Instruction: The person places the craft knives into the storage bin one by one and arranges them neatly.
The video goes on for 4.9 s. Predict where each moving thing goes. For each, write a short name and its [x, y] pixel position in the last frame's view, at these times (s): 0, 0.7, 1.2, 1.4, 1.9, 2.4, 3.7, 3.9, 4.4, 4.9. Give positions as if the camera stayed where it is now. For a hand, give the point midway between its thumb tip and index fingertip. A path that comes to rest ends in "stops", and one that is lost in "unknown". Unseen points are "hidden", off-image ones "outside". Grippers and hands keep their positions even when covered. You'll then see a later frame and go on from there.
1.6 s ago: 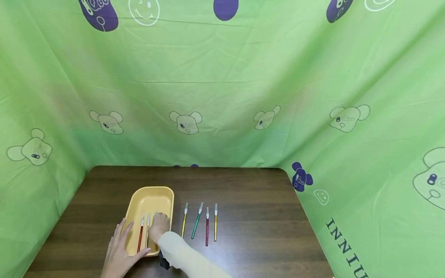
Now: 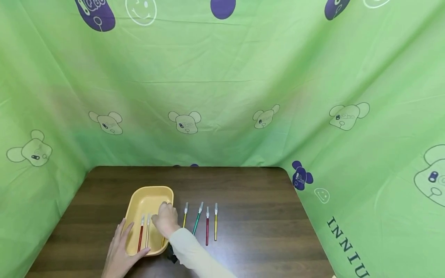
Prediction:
gold craft knife: [216, 222] [216, 222] [216, 222] [216, 222] [216, 222] [218, 222] [218, 221] [218, 220] [212, 217] [205, 215]
right hand: [170, 213] [199, 204] [215, 208] [220, 210] [225, 214] [229, 214] [231, 213] [230, 214] [224, 211] [218, 208]

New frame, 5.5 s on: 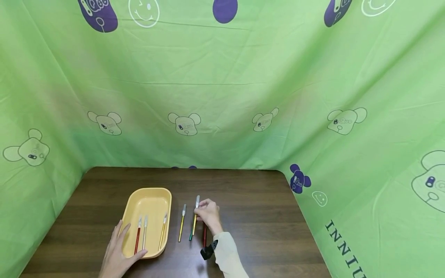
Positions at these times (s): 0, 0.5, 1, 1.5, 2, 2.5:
gold craft knife: [195, 215] [189, 214] [183, 214] [176, 215] [170, 216] [161, 219]
right hand: [209, 209] [203, 208] [197, 207] [189, 208] [183, 210] [174, 212]

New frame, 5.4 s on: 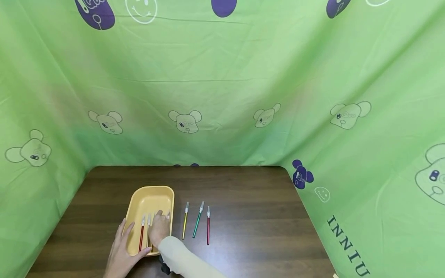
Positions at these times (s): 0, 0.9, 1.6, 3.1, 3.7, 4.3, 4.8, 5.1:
gold craft knife: [152, 232] [162, 232] stops

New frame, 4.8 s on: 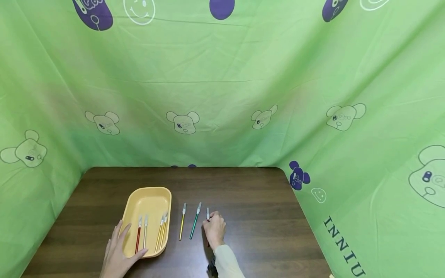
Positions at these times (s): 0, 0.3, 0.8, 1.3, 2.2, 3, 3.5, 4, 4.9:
red craft knife: [208, 226] [208, 227] [208, 226] [206, 224] [193, 221] [176, 221] [168, 221] [160, 223] [151, 226]
right hand: [219, 220] [219, 220] [219, 219] [219, 216] [206, 213] [190, 213] [182, 213] [175, 213] [166, 215]

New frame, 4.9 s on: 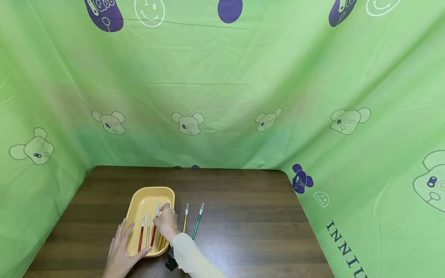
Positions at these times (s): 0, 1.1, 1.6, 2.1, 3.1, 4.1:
red craft knife: [155, 225] hidden [150, 234] [151, 233] stops

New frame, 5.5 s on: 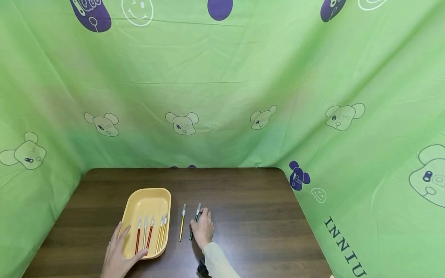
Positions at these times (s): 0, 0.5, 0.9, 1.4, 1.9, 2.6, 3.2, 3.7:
green craft knife: [195, 222] [196, 222] [196, 223] [196, 224] [195, 224] [185, 216] [169, 216] [156, 220]
right hand: [208, 216] [209, 216] [208, 217] [207, 220] [206, 218] [197, 211] [183, 210] [170, 213]

